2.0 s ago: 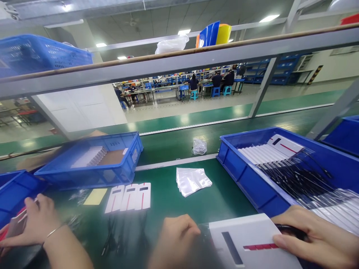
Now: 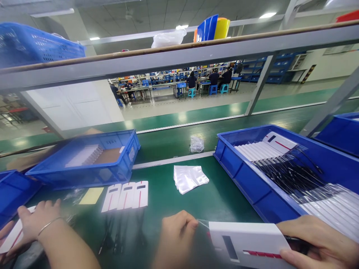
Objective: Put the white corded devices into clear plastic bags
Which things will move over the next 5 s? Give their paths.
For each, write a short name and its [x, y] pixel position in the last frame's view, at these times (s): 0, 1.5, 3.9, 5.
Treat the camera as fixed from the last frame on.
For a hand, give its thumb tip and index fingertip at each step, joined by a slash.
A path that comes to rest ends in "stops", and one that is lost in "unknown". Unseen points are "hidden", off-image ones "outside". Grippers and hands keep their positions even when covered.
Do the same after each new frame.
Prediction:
white corded device with red stripe: [248, 245] [232, 232] hidden hidden
clear plastic bag: [202, 233] [178, 214] hidden hidden
left hand: [194, 222]/[197, 230] [243, 254]/[228, 207] unknown
right hand: [276, 258]/[274, 254] [236, 225]/[250, 246] unknown

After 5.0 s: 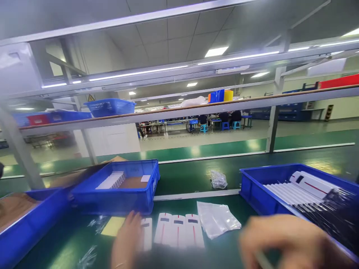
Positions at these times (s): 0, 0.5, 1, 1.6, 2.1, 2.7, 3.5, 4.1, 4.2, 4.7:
clear plastic bag: hidden hidden hidden [221, 215] [221, 215] [197, 184] [200, 250] [199, 252] [199, 255] [202, 263]

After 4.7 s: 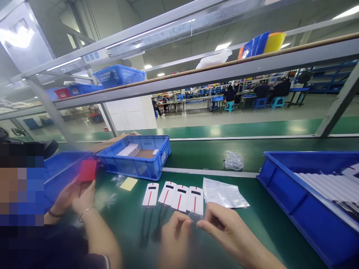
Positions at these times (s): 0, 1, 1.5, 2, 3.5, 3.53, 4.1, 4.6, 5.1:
clear plastic bag: [194, 227] [204, 224] [208, 223] [204, 226] [194, 226] [193, 228] [189, 225] [185, 231] [174, 226]
left hand: [187, 218]/[190, 224] [204, 225]/[208, 233] unknown
right hand: [198, 219]/[212, 231] [211, 221]/[210, 222] [218, 222]/[215, 221] [213, 233]/[214, 234] [192, 221]/[196, 227] [191, 222]/[195, 228] [190, 223]/[193, 225] [196, 239]/[198, 240] [191, 219]/[201, 228]

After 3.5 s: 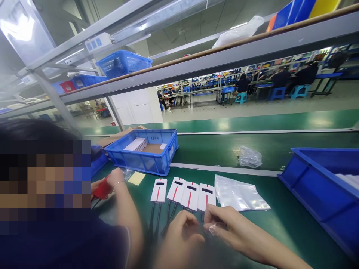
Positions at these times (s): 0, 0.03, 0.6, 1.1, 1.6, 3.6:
white corded device with red stripe: [207, 197] [207, 197] [207, 197] [207, 197] [207, 200] [276, 212]
clear plastic bag: [210, 230] [208, 233] [204, 229] [198, 235] [185, 228] [243, 267]
left hand: [202, 223]/[199, 231] [204, 223]/[200, 230] [205, 228]/[203, 238] [192, 221]/[195, 238] [172, 215]/[176, 231] [233, 246]/outside
right hand: [207, 224]/[212, 232] [206, 226]/[211, 233] [205, 228]/[209, 229] [211, 244]/[215, 247] [202, 218]/[214, 229] [273, 260]/[265, 253]

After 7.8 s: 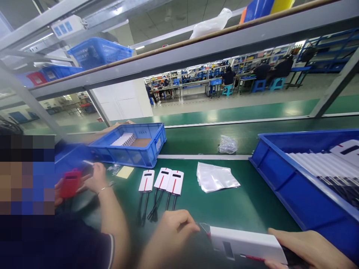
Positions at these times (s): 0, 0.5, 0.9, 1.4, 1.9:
white corded device with red stripe: hidden [252, 234] [226, 220] [197, 205] [192, 210]
clear plastic bag: [204, 235] [201, 230] [203, 232] [215, 238] [211, 245]
left hand: [197, 223]/[199, 238] [192, 219]/[193, 233] [193, 220]/[194, 235] [79, 168]/[104, 171] [64, 170]/[87, 165]

